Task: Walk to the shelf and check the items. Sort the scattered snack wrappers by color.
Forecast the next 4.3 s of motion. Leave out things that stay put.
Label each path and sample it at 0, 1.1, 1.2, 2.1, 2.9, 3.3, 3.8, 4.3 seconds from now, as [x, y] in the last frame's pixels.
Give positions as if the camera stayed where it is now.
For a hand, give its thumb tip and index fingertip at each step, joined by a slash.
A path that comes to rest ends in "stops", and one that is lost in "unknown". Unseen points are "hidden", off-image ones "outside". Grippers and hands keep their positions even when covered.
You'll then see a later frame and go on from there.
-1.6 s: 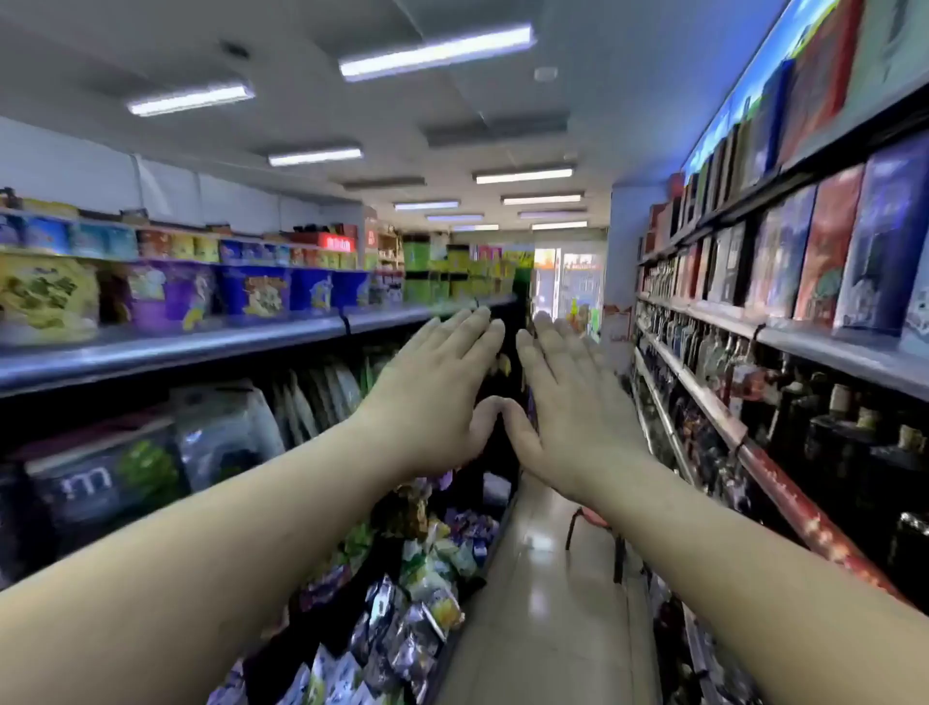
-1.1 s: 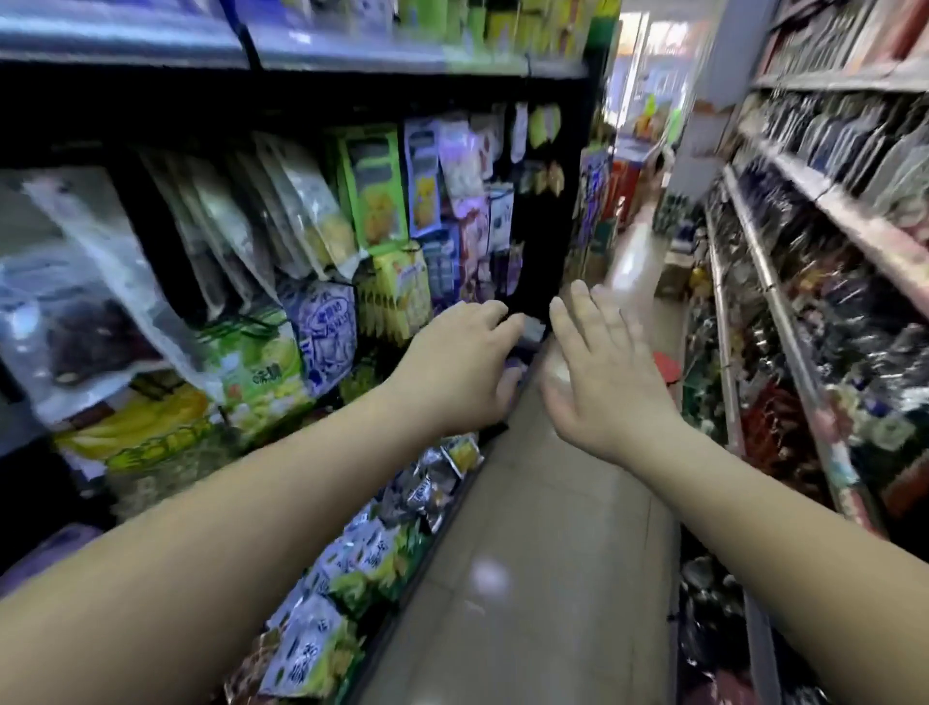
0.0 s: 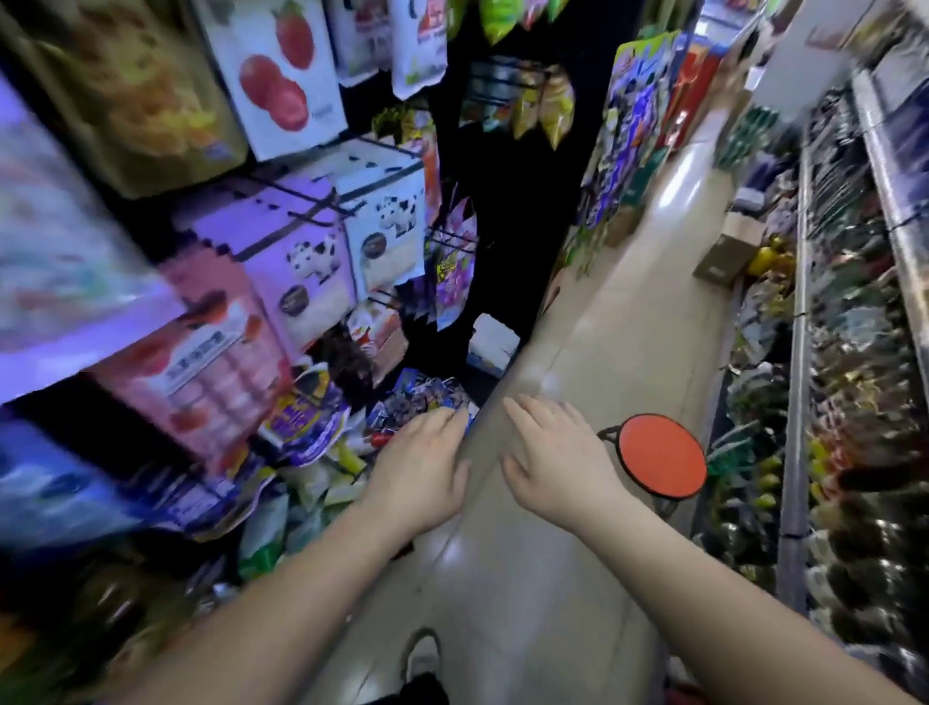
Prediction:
left hand: [466, 462]/[462, 412] [483, 319]/[460, 316] [482, 325]/[459, 327] [498, 388]/[474, 396] [455, 409]/[432, 410] [462, 409]/[443, 401] [452, 422]/[429, 415] [461, 401]/[459, 394]
right hand: [510, 456]/[511, 418] [495, 295]/[477, 291] [495, 304]/[471, 302] [506, 388]/[484, 383] [455, 396]/[440, 389] [448, 403]/[435, 391] [440, 402]/[425, 396] [442, 392]/[440, 385]

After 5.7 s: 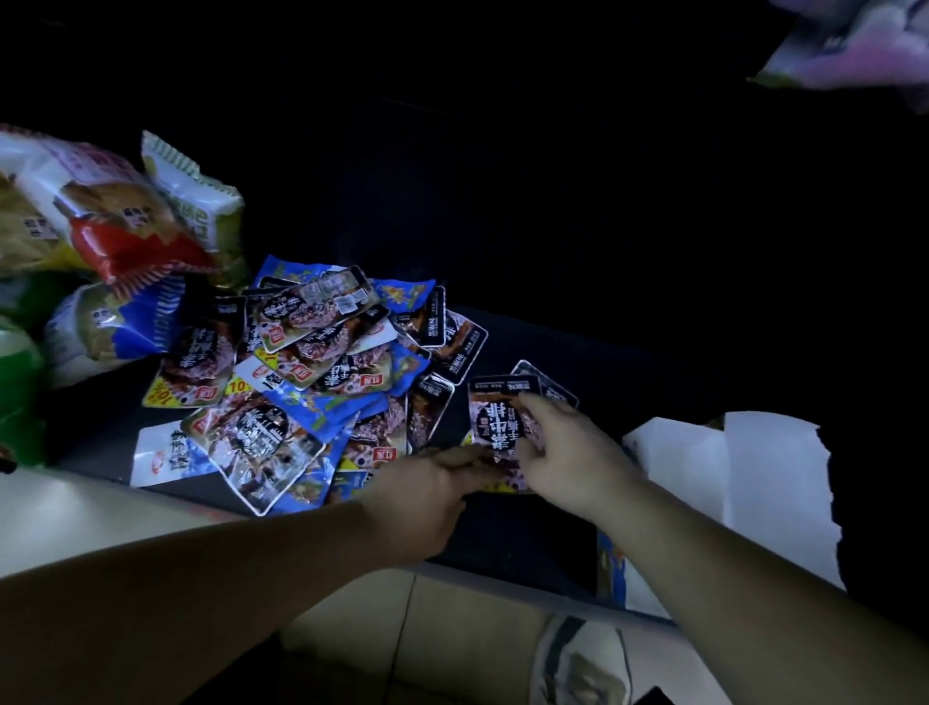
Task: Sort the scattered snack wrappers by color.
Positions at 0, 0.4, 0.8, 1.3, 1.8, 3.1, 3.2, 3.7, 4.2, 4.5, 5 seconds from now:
black snack packet: [501, 429] [515, 420] [496, 403] [496, 403] hidden hidden hidden hidden hidden hidden hidden
bunch of black snack packets: [316, 320] [316, 320] [309, 307] [335, 331] [515, 396] [541, 378] stops
black snack packet: [255, 443] [255, 443] [255, 443] [255, 443] [255, 443] [296, 475] [321, 480] [492, 389] [517, 376] stops
left hand: [461, 486]/[501, 455] [345, 437]/[370, 399] [322, 371]/[300, 310] [303, 411]/[345, 361] [361, 430]/[382, 377] [287, 508]/[313, 429] [326, 505]/[351, 426] [497, 462]/[500, 389] [374, 502]/[406, 448] [341, 489]/[352, 400] [339, 500]/[345, 398]
right hand: [511, 435]/[514, 380] [454, 422]/[466, 387] [365, 350]/[383, 322] [340, 327]/[358, 297] [508, 399]/[500, 340] [372, 439]/[374, 337] [396, 438]/[393, 334] [563, 367]/[578, 307] [472, 418]/[477, 372] [397, 445]/[409, 422] [375, 431]/[397, 406]

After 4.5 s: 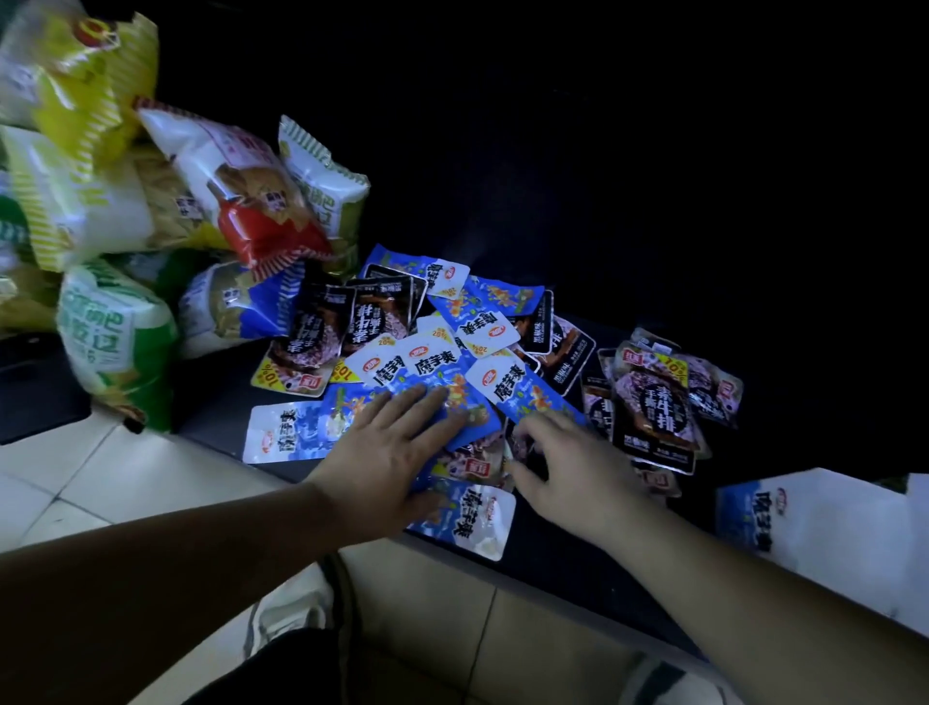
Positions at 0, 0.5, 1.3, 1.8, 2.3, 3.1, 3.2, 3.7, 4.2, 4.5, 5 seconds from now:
black snack packet: [525, 443] [517, 432] [592, 364] [556, 422] [621, 402] [656, 388] [656, 388] [656, 388] [656, 388] [656, 388] hidden
black snack packet: hidden hidden hidden hidden hidden [498, 341] [498, 341] [498, 341] [487, 350] [487, 342] [672, 394]
blue and white snack packet: [523, 392] [523, 392] hidden hidden [544, 401] [523, 440] [511, 454] [495, 521] [515, 514] stops
left hand: [444, 497]/[460, 405] [441, 508]/[455, 402] [564, 361]/[556, 254] [543, 368]/[573, 302] [500, 453]/[538, 404] [438, 452]/[467, 430] [434, 438]/[466, 415] [450, 484]/[468, 452] [456, 464]/[486, 416] [458, 466]/[498, 415] [513, 464]/[513, 426]
right hand: [506, 459]/[516, 435] [478, 440]/[504, 416] [656, 393]/[676, 347] [573, 397]/[577, 361] [631, 393]/[623, 349] [522, 420]/[542, 368] [507, 429]/[519, 376] [533, 390]/[539, 349] [499, 374]/[524, 336] [514, 373]/[513, 316] [678, 417]/[683, 335]

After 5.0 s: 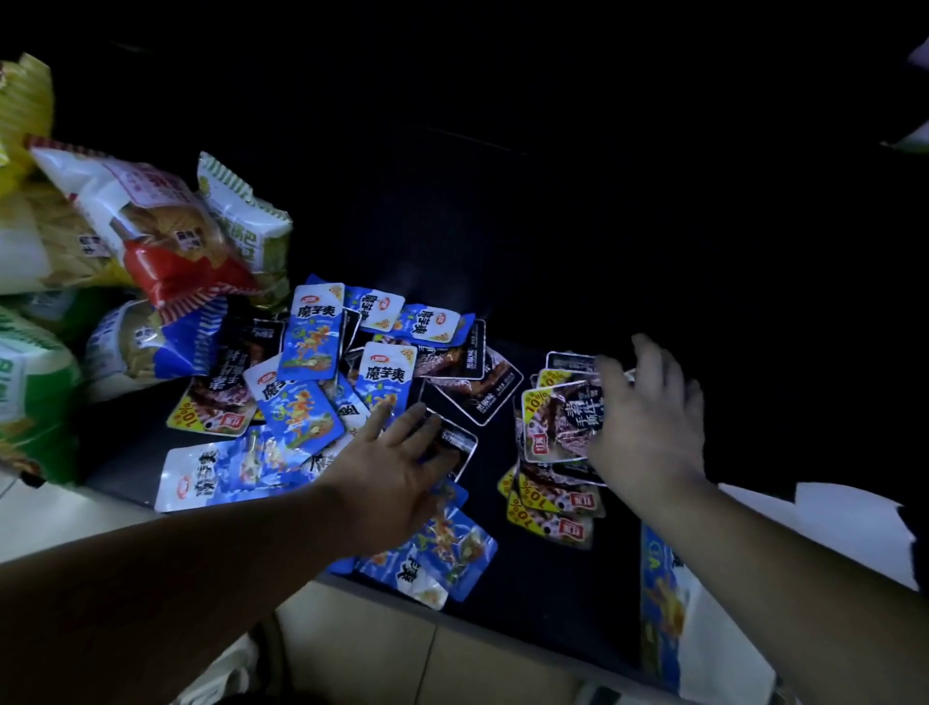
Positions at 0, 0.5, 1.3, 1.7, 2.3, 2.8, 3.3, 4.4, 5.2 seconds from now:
black snack packet: [573, 422] [597, 403] stops
black snack packet: [447, 443] [445, 428] [550, 399] hidden hidden hidden hidden hidden hidden
black snack packet: [450, 353] [450, 353] [436, 350] [484, 376] [508, 379] stops
black snack packet: hidden hidden hidden hidden [446, 430] [472, 436] [480, 435] hidden hidden
black snack packet: hidden hidden hidden hidden hidden hidden hidden [341, 382] [374, 393]
black snack packet: hidden hidden hidden hidden hidden hidden hidden [257, 358] [287, 401]
blue and white snack packet: [383, 381] [378, 379] [371, 366] [416, 389] [383, 374] [373, 370] [373, 370] [373, 370] hidden
blue and white snack packet: [206, 474] [206, 474] [206, 474] [206, 474] [206, 474] [206, 474] [186, 474] [205, 442] hidden
left hand: [442, 495]/[446, 455] [405, 506]/[426, 443] [431, 471]/[442, 407] [432, 475]/[447, 426] [420, 467]/[417, 411] [381, 500]/[389, 461] [323, 494]/[307, 413] [286, 461]/[273, 411] [263, 395]/[281, 365]
right hand: [599, 439]/[599, 359] [441, 444]/[463, 402] [457, 411]/[438, 355] [502, 420]/[510, 379] [464, 438]/[475, 413] [454, 463]/[464, 418] [341, 461]/[352, 401] [412, 401]/[402, 390] [415, 393]/[391, 370]

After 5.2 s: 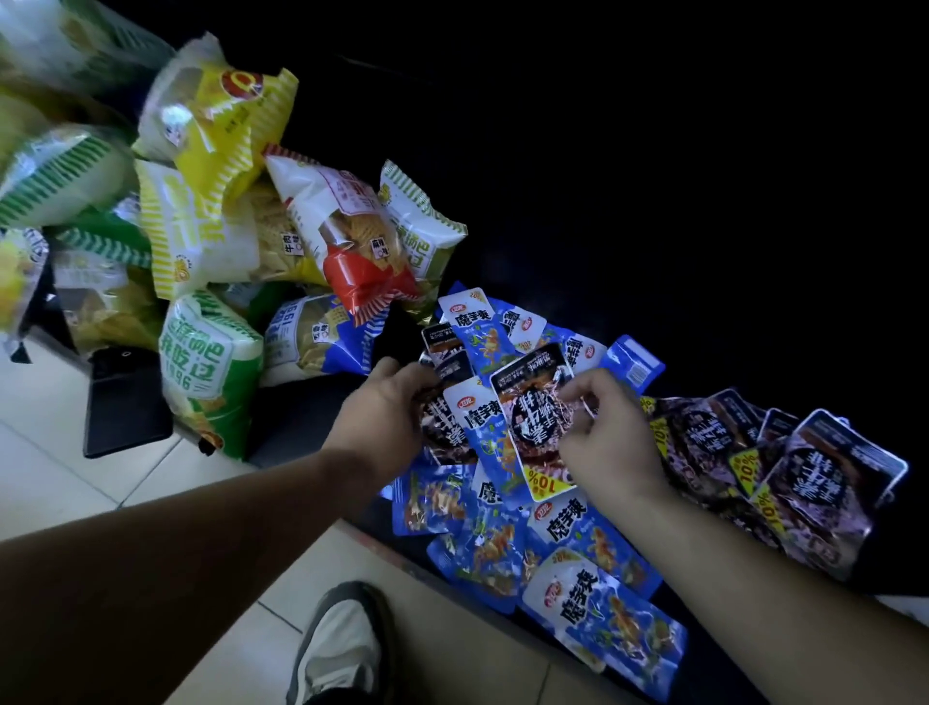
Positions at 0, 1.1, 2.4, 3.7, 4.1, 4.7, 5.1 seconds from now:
black snack packet: [540, 422] [721, 464] [720, 455] hidden hidden hidden hidden
black snack packet: [443, 414] [487, 381] [505, 392] [735, 427] stops
black snack packet: hidden hidden hidden [498, 402] [489, 386] [766, 457] [804, 493]
left hand: [420, 404]/[437, 377] [495, 422]/[489, 381] [483, 399]/[503, 373] [493, 392]/[491, 361] [481, 346]/[481, 278] [614, 592]/[644, 526] [581, 635]/[613, 555]
right hand: [575, 426]/[558, 400] [701, 451]/[707, 398] [484, 423]/[487, 384] [523, 497]/[535, 419] [526, 402]/[561, 331] [777, 473]/[771, 432] [637, 544]/[637, 462]

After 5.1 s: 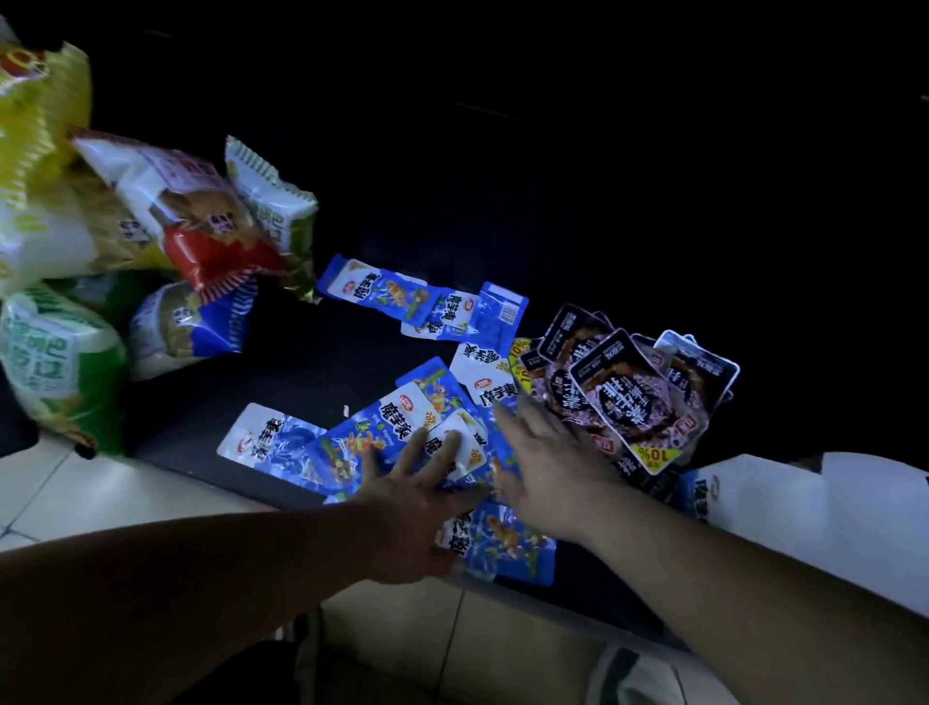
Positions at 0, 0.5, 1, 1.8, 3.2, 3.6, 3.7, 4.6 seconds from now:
open white and blue cardboard box: [820, 523] [820, 523] [820, 523] [820, 523] [820, 523] [852, 585] [851, 602] [854, 574]
blue and white snack packet: [501, 542] [449, 525] [445, 536] [445, 536] [445, 536] [445, 536] [445, 536] hidden
left hand: [463, 550]/[490, 478] [391, 480]/[411, 412] [426, 510]/[450, 455] [343, 483]/[338, 407] [570, 484]/[566, 428] [718, 616]/[699, 529] [732, 623]/[709, 534] [571, 456]/[574, 432]
right hand: [503, 463]/[501, 393] [423, 497]/[444, 417] [458, 449]/[477, 396] [351, 507]/[362, 440] [635, 490]/[645, 454] [728, 560]/[750, 520] [713, 564]/[729, 519] [646, 533]/[644, 438]

